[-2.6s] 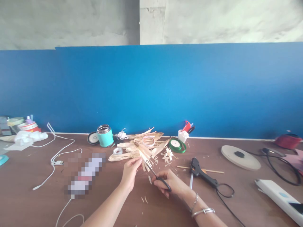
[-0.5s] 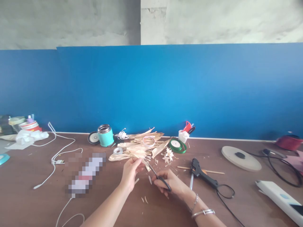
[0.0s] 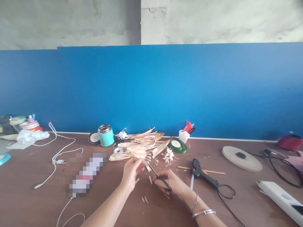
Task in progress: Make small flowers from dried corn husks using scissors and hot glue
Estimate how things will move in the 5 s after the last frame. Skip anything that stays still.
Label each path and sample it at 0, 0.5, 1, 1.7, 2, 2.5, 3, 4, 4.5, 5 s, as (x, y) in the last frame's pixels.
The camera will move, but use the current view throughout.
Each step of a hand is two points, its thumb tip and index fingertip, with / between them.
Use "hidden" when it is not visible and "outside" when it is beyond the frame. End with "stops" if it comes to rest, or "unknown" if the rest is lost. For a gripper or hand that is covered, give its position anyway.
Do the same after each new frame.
right hand: (155, 183)/(153, 184) (157, 183)/(154, 184) (158, 184)/(155, 185) (159, 185)/(155, 186) (160, 185)/(156, 187) (161, 186)/(158, 187) (159, 186)/(156, 186) stops

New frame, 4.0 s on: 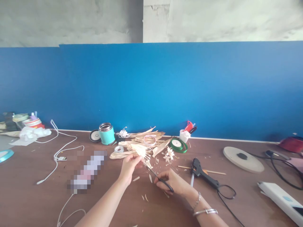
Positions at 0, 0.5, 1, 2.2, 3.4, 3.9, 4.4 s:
black-handled scissors: (159, 179) (159, 178) (159, 178) (160, 177) (163, 164) (160, 169) (162, 172)
fringed corn husk: (140, 151) (140, 151) (139, 151) (139, 154) (133, 149) (137, 151) (132, 150)
left hand: (143, 156)/(141, 159) (142, 156)/(141, 159) (143, 157)/(141, 160) (144, 159)/(142, 160) (130, 154)/(130, 149) (135, 155)/(137, 154) (131, 153)/(132, 153)
right hand: (158, 185)/(156, 186) (159, 185)/(156, 186) (158, 184)/(156, 186) (157, 183)/(156, 184) (165, 170)/(161, 165) (167, 177)/(163, 170) (169, 180)/(166, 175)

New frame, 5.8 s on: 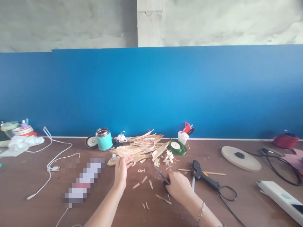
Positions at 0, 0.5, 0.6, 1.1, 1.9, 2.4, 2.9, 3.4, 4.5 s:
black-handled scissors: (164, 178) (162, 174) (162, 174) (161, 174) (160, 174) (165, 171) (162, 172) (156, 177) (155, 178)
fringed corn husk: (124, 153) (127, 158) (127, 159) (123, 163) stops
small corn husk piece: hidden hidden hidden hidden (141, 165) (156, 173) (154, 173) (146, 164) (147, 165)
right hand: (171, 185)/(168, 182) (167, 180)/(165, 176) (167, 180)/(165, 177) (168, 182)/(165, 178) (167, 181)/(164, 177) (156, 174)/(159, 166) (155, 178)/(157, 170) (151, 183)/(151, 181) (151, 183)/(151, 182)

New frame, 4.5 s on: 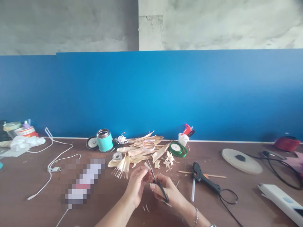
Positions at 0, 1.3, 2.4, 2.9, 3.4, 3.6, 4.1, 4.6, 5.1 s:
left hand: (149, 168)/(148, 172) (147, 168)/(147, 172) (148, 170)/(147, 174) (148, 169)/(147, 174) (148, 170)/(145, 173) (147, 170)/(145, 173) (147, 174)/(144, 175) stops
right hand: (151, 185)/(151, 184) (149, 185)/(153, 189) (150, 186)/(153, 189) (149, 186)/(153, 188) (149, 186)/(156, 191) (149, 187)/(155, 191) (151, 189)/(155, 193) (151, 189)/(154, 193) (150, 190)/(153, 191)

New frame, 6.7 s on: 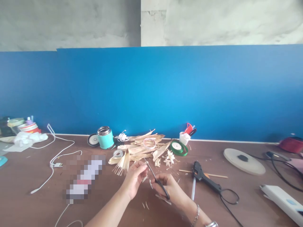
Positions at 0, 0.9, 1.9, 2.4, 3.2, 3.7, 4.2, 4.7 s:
black-handled scissors: (156, 180) (156, 179) (156, 180) (157, 181) (159, 184) (159, 186) stops
small corn husk piece: (146, 163) (149, 168) (148, 168) (147, 169) (145, 171) (144, 171) (145, 173) (145, 175)
left hand: (147, 166)/(144, 170) (150, 171)/(147, 174) (148, 168)/(146, 171) (148, 170)/(145, 173) (147, 174)/(144, 175) (146, 177)/(144, 177) (144, 179)/(143, 179) (145, 182)/(144, 180)
right hand: (149, 185)/(153, 185) (149, 185)/(152, 183) (149, 186)/(153, 186) (151, 187)/(154, 189) (157, 192)/(156, 194) (160, 194)/(158, 197) (161, 194)/(159, 196) (159, 196)/(156, 197)

